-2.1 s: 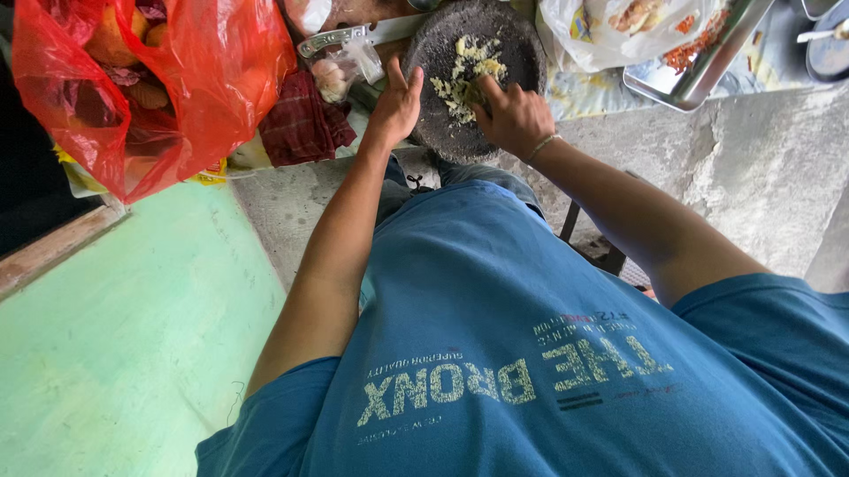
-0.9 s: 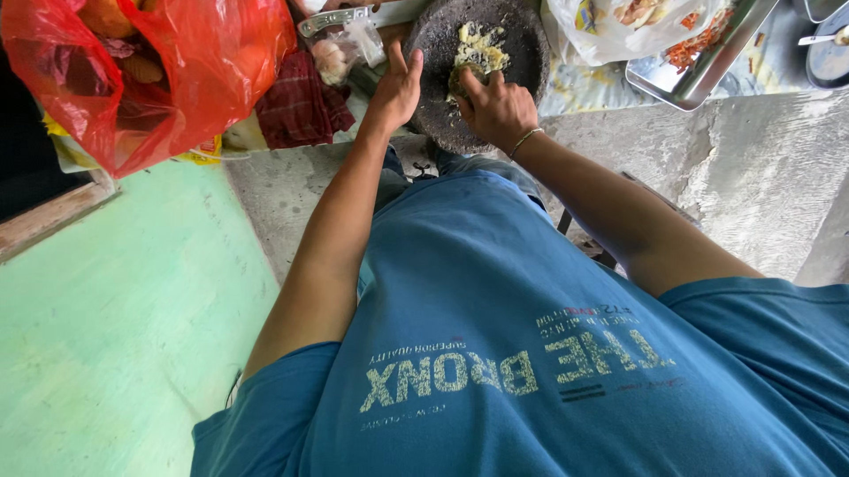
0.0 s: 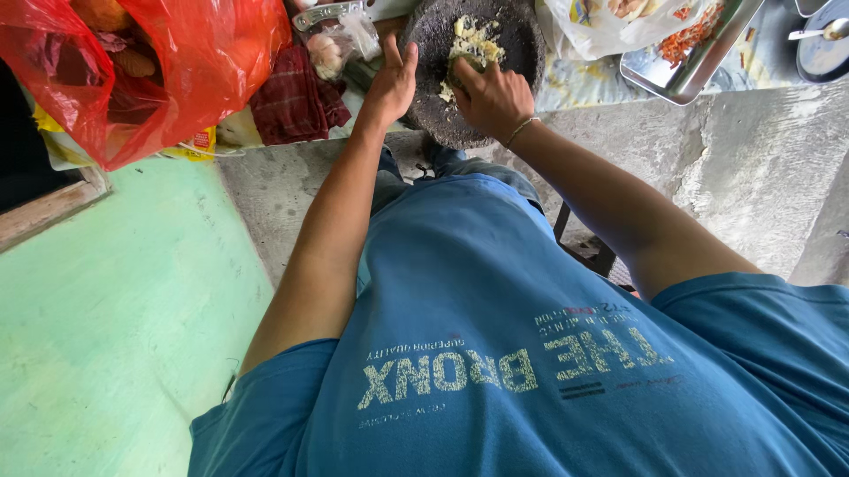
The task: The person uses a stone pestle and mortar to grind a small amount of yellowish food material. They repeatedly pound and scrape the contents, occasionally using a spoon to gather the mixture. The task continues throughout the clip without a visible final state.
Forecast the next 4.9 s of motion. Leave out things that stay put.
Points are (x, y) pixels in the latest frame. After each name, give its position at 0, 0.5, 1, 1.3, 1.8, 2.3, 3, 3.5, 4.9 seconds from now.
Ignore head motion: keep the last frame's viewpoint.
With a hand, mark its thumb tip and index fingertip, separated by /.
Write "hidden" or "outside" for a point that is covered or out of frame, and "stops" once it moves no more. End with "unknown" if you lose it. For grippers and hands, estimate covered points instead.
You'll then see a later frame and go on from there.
stone pestle: (466, 72) (473, 68) (454, 93) (459, 81) (466, 79) (457, 74) (463, 36) (479, 32) (457, 45)
left hand: (410, 43)/(387, 30) (411, 44)/(392, 34) (407, 48)/(389, 39) (415, 48)/(393, 32) (417, 43)/(395, 28) (415, 41)/(392, 29) (413, 46)/(391, 33) (416, 51)/(391, 40) (413, 57)/(390, 52)
right hand: (452, 88)/(462, 70) (465, 80)/(469, 61) (448, 101)/(456, 85) (450, 99)/(452, 73) (457, 82)/(468, 64) (444, 97)/(443, 78) (457, 39)/(469, 15) (460, 55)/(465, 29) (442, 70)/(448, 40)

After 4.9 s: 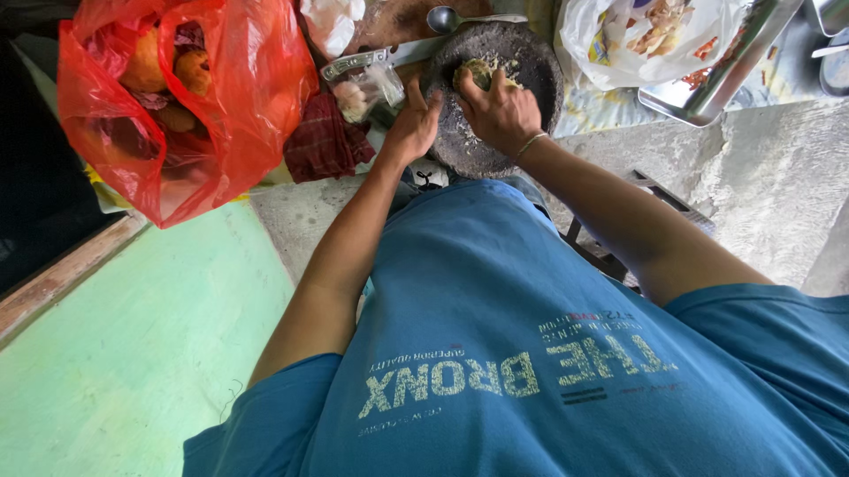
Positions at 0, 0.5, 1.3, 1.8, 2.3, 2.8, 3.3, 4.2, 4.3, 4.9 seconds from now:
stone pestle: (476, 78) (476, 74) (476, 88) (480, 92) (477, 73) (479, 101) (502, 87) (504, 92) (489, 98) (480, 98)
left hand: (433, 92)/(409, 82) (436, 89)/(407, 74) (433, 93)/(407, 77) (435, 99)/(405, 81) (441, 90)/(405, 64) (433, 87)/(400, 70) (427, 91)/(397, 77) (426, 87)/(400, 73) (426, 86)/(400, 72) (430, 79)/(398, 62)
right hand: (462, 102)/(467, 74) (471, 87)/(483, 65) (467, 101)/(480, 77) (464, 109)/(476, 85) (467, 80)/(486, 60) (468, 107)/(486, 89) (505, 82)/(513, 72) (495, 108)/(496, 94) (486, 114)/(501, 101) (474, 97)/(479, 79)

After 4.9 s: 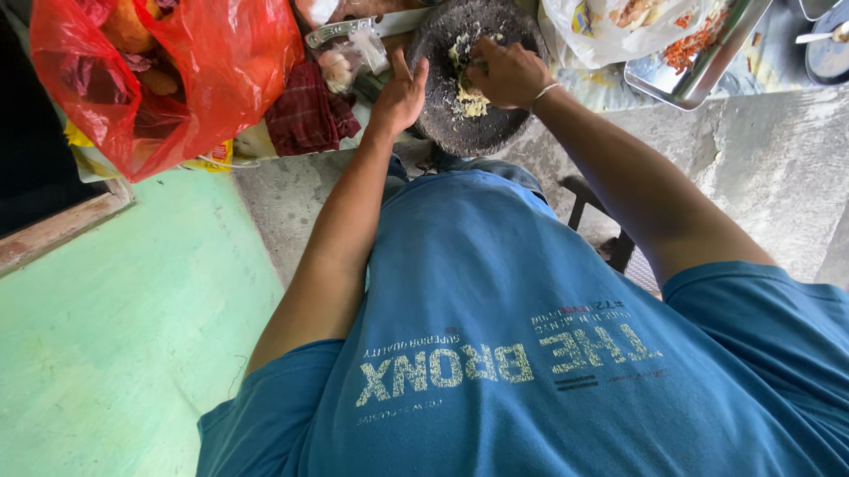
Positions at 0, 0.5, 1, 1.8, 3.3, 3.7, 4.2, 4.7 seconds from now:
stone pestle: (475, 69) (467, 94) (486, 91) (482, 59) (509, 48) (469, 90) (458, 76) (452, 95)
right hand: (469, 68)/(474, 51) (464, 93)/(468, 73) (477, 104)/(468, 93) (468, 87)/(466, 61) (509, 40)/(519, 29) (468, 83)/(478, 67) (461, 84)/(467, 56) (447, 93)/(456, 86)

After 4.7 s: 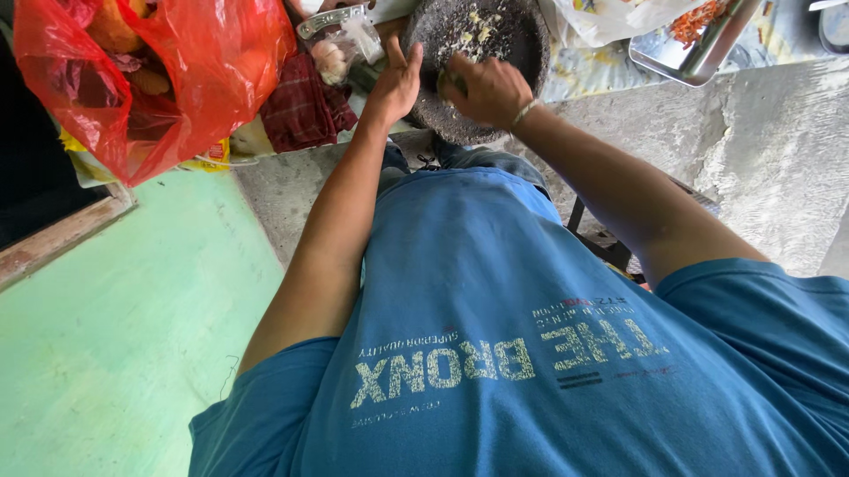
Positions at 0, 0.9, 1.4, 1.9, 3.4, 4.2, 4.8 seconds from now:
stone pestle: (452, 85) (479, 43) (514, 92) (523, 94) (529, 103) (534, 95) (532, 103)
metal spoon: outside outside outside outside (434, 33) (497, 107) (489, 87)
left hand: (418, 40)/(391, 27) (412, 37)/(386, 24) (431, 81)/(407, 56) outside (378, 65)/(380, 63) (463, 123)/(449, 135) (457, 107)/(446, 122)
right hand: (447, 84)/(456, 76) (479, 70)/(468, 48) (513, 89)/(533, 80) (516, 98)/(538, 85) (531, 93)/(535, 90) (555, 68)/(522, 87) (544, 72)/(519, 93)

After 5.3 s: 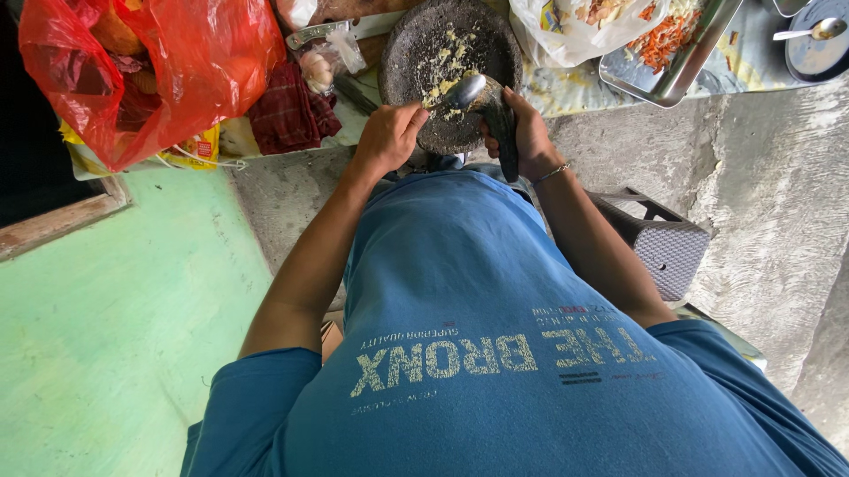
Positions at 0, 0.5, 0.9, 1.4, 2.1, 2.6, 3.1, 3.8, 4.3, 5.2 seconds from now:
stone pestle: (501, 121) (497, 121) (497, 117) (490, 118) (480, 109) (485, 104) (483, 106) (476, 115) (481, 109) (487, 103)
metal spoon: (454, 97) (432, 77) (439, 95) (442, 95) (430, 83) (438, 85) (437, 78) (441, 82) (438, 83) (423, 78)
left hand: (425, 110)/(417, 127) (406, 96)/(401, 118) (417, 108)/(407, 125) (408, 106)/(401, 124) (401, 100)/(393, 121) (407, 103)/(397, 121) (406, 99)/(397, 116) (406, 99)/(396, 114) (406, 100)/(396, 117) (398, 98)/(398, 118)
right hand: (509, 90)/(488, 107) (507, 94)/(485, 114) (511, 90)/(483, 111) (497, 92)/(497, 105) (485, 101)/(498, 105) (476, 110)/(498, 94) (468, 118)/(495, 96) (468, 137)/(479, 105) (472, 131)/(480, 102) (478, 125)/(491, 94)

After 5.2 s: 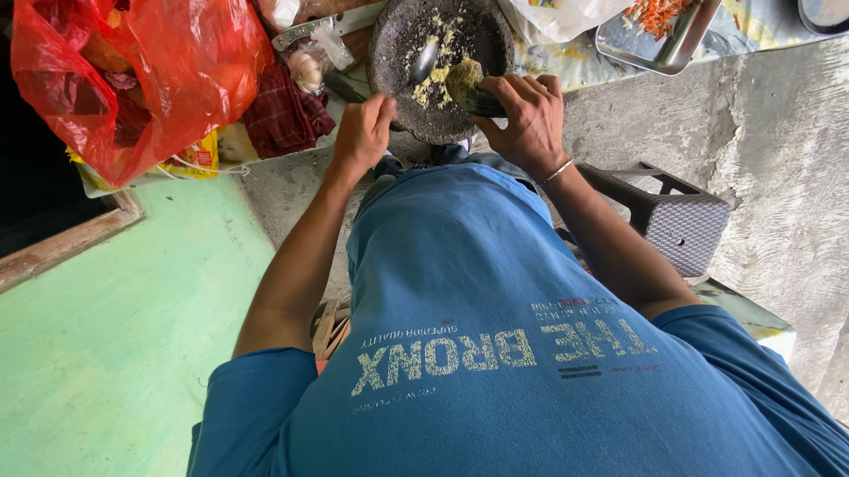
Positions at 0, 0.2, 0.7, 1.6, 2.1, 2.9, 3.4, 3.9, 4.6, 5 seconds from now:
stone pestle: (480, 95) (482, 98) (490, 110) (487, 109) (484, 112) (483, 103) (486, 100) (482, 105) (495, 121) (499, 118)
metal spoon: (414, 76) (411, 65) (405, 65) (434, 93) (436, 95) (431, 87) (421, 68) (422, 65) (386, 75) (389, 78)
left hand: (390, 97)/(393, 117) (390, 92)/(394, 120) (385, 95)/(380, 97) (403, 112)/(403, 127) (404, 107)/(398, 123) (395, 103)/(392, 127) (387, 92)/(388, 125) (391, 87)/(390, 114) (367, 98)/(362, 108) (367, 103)/(366, 120)
right hand: (473, 118)/(483, 86) (470, 123)/(488, 85) (478, 130)/(495, 96) (474, 135)/(494, 101) (487, 125)/(497, 114) (499, 106)/(491, 108) (495, 106)/(498, 100) (490, 109)/(491, 107) (492, 144)/(507, 113) (495, 144)/(513, 103)

